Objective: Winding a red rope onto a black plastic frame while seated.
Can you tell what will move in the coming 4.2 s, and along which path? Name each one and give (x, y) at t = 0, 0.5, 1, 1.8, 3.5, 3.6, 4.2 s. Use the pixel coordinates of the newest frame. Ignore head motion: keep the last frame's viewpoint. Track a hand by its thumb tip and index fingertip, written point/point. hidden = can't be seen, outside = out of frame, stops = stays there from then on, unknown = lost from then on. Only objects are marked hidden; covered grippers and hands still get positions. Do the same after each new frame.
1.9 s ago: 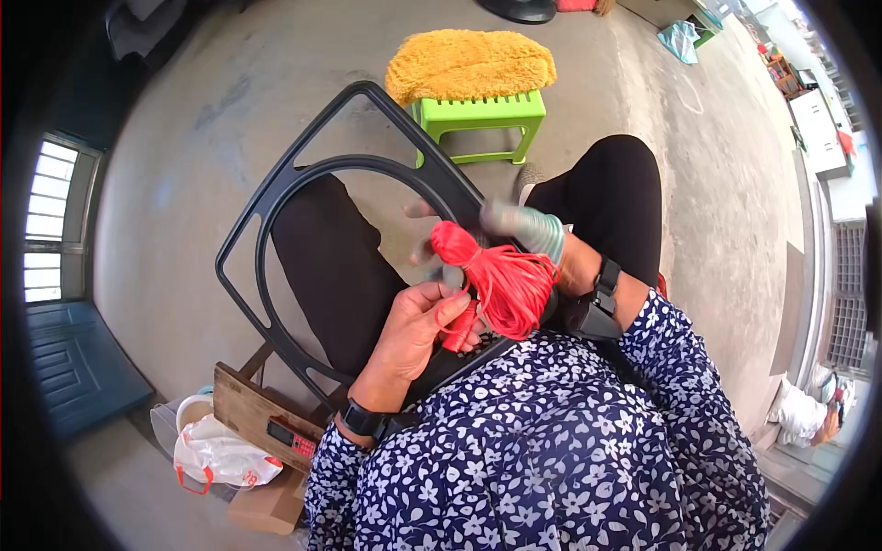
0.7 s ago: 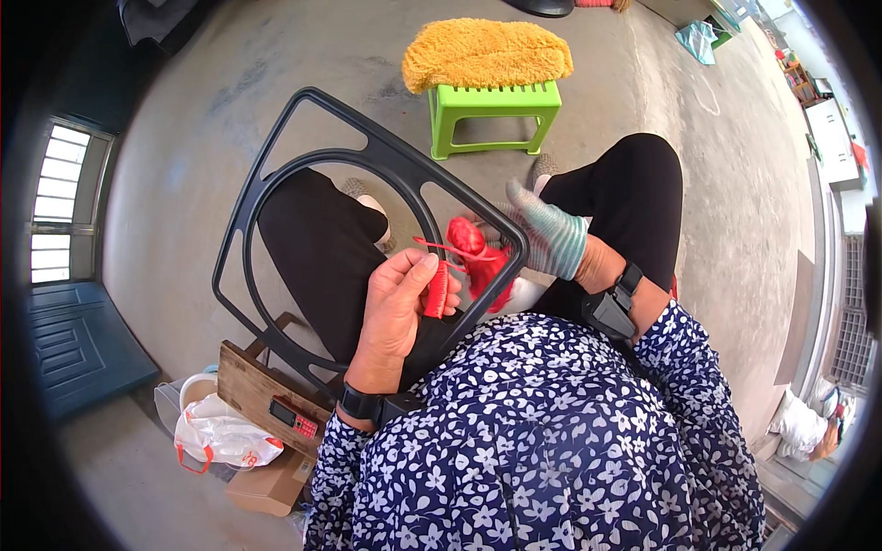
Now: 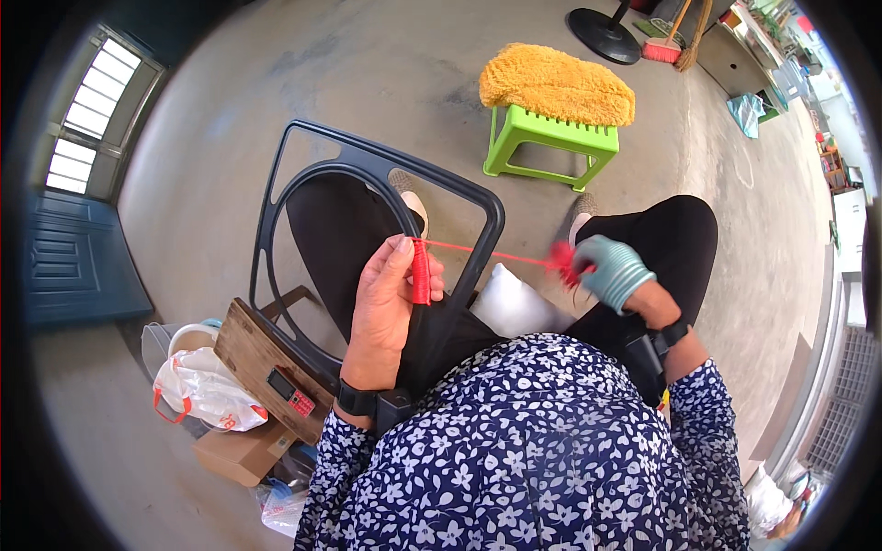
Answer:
black plastic frame: (369, 161) (398, 161) (457, 165) (516, 167) (428, 160) (429, 161) (540, 183)
red rope bundle: (564, 262) (665, 162) (666, 151) (563, 198) (687, 247) (686, 252) (486, 249)
left hand: (401, 239)/(417, 244) (432, 241)/(457, 247) (472, 253)/(502, 270) (520, 283)/(531, 298) (458, 244)/(470, 253) (458, 244)/(469, 253) (530, 293)/(537, 300)
right hand: (587, 274)/(581, 267) (691, 161)/(690, 159) (695, 162)/(691, 153) (573, 167)/(576, 161) (708, 208)/(686, 201) (711, 209)/(688, 203) (541, 203)/(515, 206)

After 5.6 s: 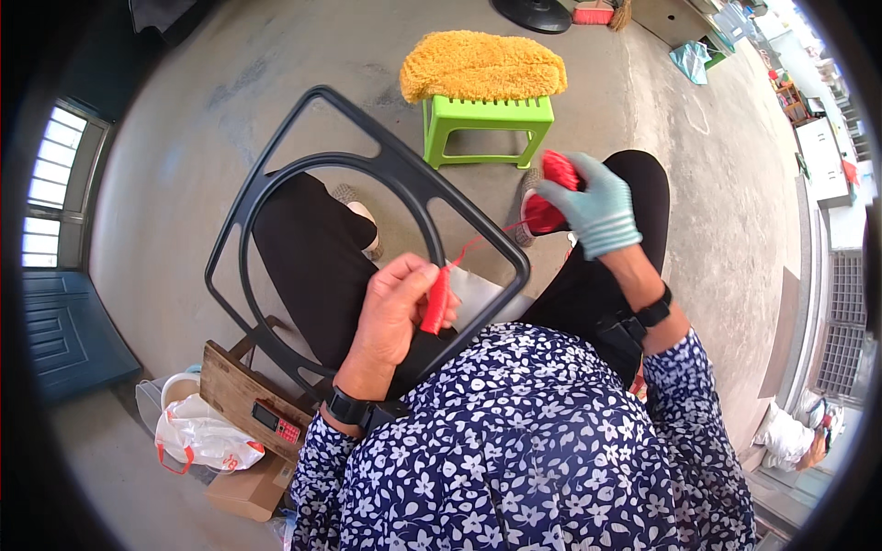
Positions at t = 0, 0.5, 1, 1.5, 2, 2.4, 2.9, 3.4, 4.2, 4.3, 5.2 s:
black plastic frame: (402, 168) (458, 164) (430, 173) (435, 174) (418, 177) (404, 173) (422, 168) (454, 166) (396, 168) (416, 166) (403, 174)
red rope bundle: (551, 193) (500, 265) (474, 279) (486, 272) (500, 278) (600, 235) (600, 185) (481, 274) (695, 202) (699, 198) (537, 258)
left hand: (426, 265)/(434, 275) (462, 281)/(474, 285) (443, 273)/(452, 281) (452, 274)/(458, 283) (436, 269)/(444, 280) (424, 261)/(439, 266) (444, 270)/(457, 277) (460, 286)/(474, 285) (424, 261)/(438, 263) (433, 261)/(445, 260) (432, 264)/(440, 275)
right hand: (544, 186)/(555, 166) (497, 178)/(437, 201) (479, 271)/(470, 244) (484, 261)/(498, 237) (492, 287)/(484, 278) (621, 178)/(590, 196) (595, 151)/(598, 147) (485, 161)/(433, 193) (692, 176)/(702, 173) (694, 180)/(707, 172) (520, 227)/(502, 237)

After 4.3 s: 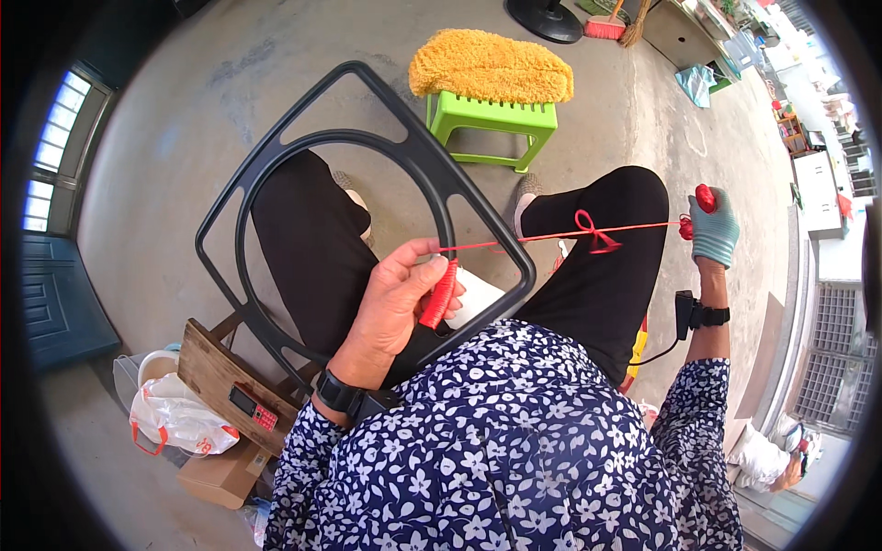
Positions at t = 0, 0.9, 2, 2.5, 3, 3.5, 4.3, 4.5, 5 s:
black plastic frame: (426, 154) (411, 161) (389, 161) (408, 149) (383, 129) stops
red rope bundle: (696, 215) (536, 259) (566, 288) (596, 272) (585, 249) (556, 266) (577, 239) (576, 239) (639, 219)
left hand: (432, 254)/(444, 254) (430, 256)/(438, 269) (405, 244)/(424, 256) (392, 227)/(385, 202) (481, 243)/(486, 252) (492, 255)/(496, 248) (489, 248)/(493, 252) (485, 243)/(490, 252) (470, 233)/(480, 243)
right hand: (692, 197)/(706, 190) (522, 227)/(502, 235) (543, 272)/(535, 270) (581, 246)/(569, 236) (553, 228)/(546, 224) (523, 265)/(508, 251) (549, 222)/(550, 220) (552, 216)/(555, 211) (660, 172)/(653, 172)

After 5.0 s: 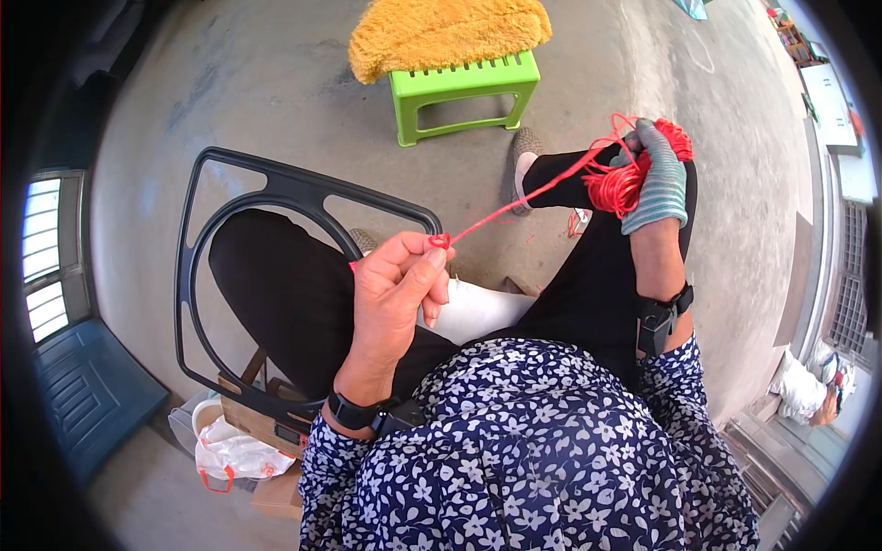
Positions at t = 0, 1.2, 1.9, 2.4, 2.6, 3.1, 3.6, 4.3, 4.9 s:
black plastic frame: (296, 187) (296, 187) (311, 183) (296, 201) (275, 202) (430, 186) (411, 183) (374, 198) (360, 208)
red rope bundle: (628, 176) (595, 188) (627, 167) (607, 185) (581, 176) (396, 245) (494, 299) (465, 292) (455, 283)
left hand: (434, 249)/(448, 254) (444, 252)/(450, 227) (361, 264)/(381, 261) (352, 277)/(374, 277) (336, 276)/(356, 283) (455, 294)/(474, 304) (453, 302)/(470, 309) (417, 287)/(435, 296) (411, 289)/(428, 295)
right hand: (643, 120)/(636, 120) (582, 146)/(584, 153) (625, 121)/(625, 132) (595, 144)/(591, 133) (586, 154)/(594, 134) (440, 185)/(423, 187) (474, 239)/(392, 220) (444, 280)/(435, 252) (433, 265)/(420, 245)

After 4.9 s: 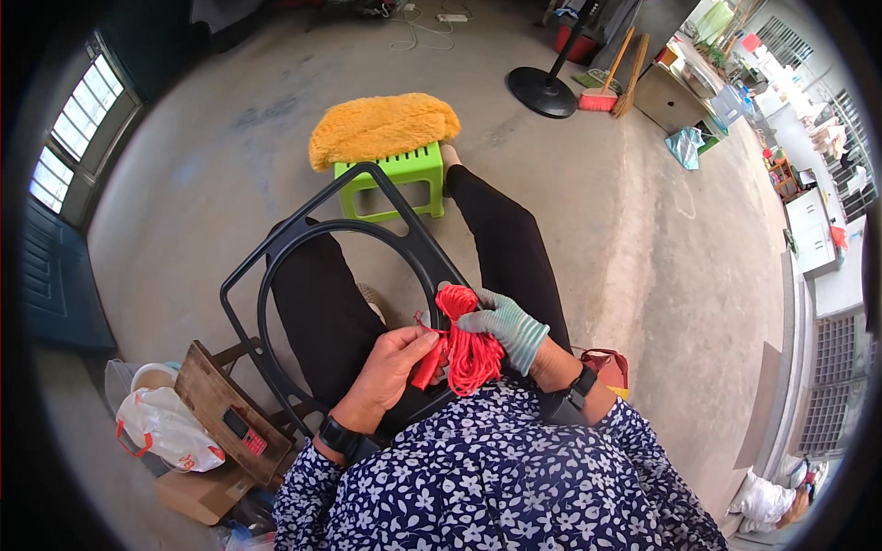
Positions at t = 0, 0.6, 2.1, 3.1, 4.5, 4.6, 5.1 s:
black plastic frame: (420, 248) (409, 244) (427, 235) (448, 241) (441, 239) (437, 236) (418, 232)
red rope bundle: (469, 340) (458, 339) (679, 357) (511, 283) (541, 336) (555, 331) (652, 341)
left hand: (431, 333)/(442, 343) (428, 332)/(439, 342) (435, 314)/(442, 319) (451, 319)/(461, 328) (445, 317)/(456, 330) (441, 316)/(453, 328) (428, 309)/(438, 317)
right hand: (457, 318)/(447, 302) (455, 315)/(458, 301) (690, 338)/(682, 346) (504, 280)/(506, 274) (522, 320)/(516, 313) (544, 313)/(537, 308) (645, 338)/(656, 338)

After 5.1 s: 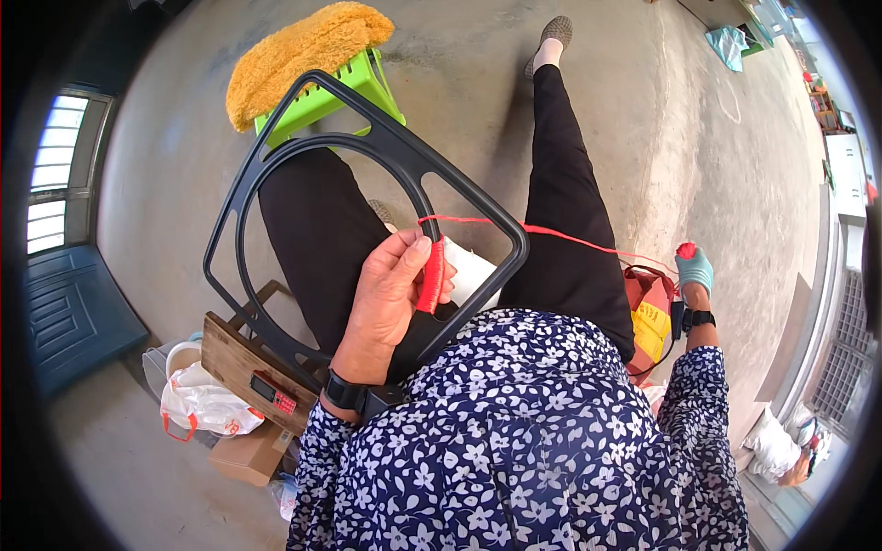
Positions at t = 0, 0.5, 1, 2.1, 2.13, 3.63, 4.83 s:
black plastic frame: (397, 147) (434, 151) (430, 149) (439, 149) stops
red rope bundle: (686, 252) (516, 222) (527, 256) (493, 252) (495, 260) (531, 233) (568, 250)
left hand: (423, 238)/(438, 245) (447, 248)/(454, 264) (443, 243)/(452, 255) (453, 248)/(458, 259) (451, 248)/(456, 259) (447, 242)/(452, 254) (450, 244)/(466, 252)
right hand: (679, 248)/(690, 248) (500, 206)/(483, 193) (501, 226)/(495, 235) (487, 256)/(492, 248) (492, 269)/(501, 261) (521, 181)/(506, 200) (556, 239)/(546, 238)

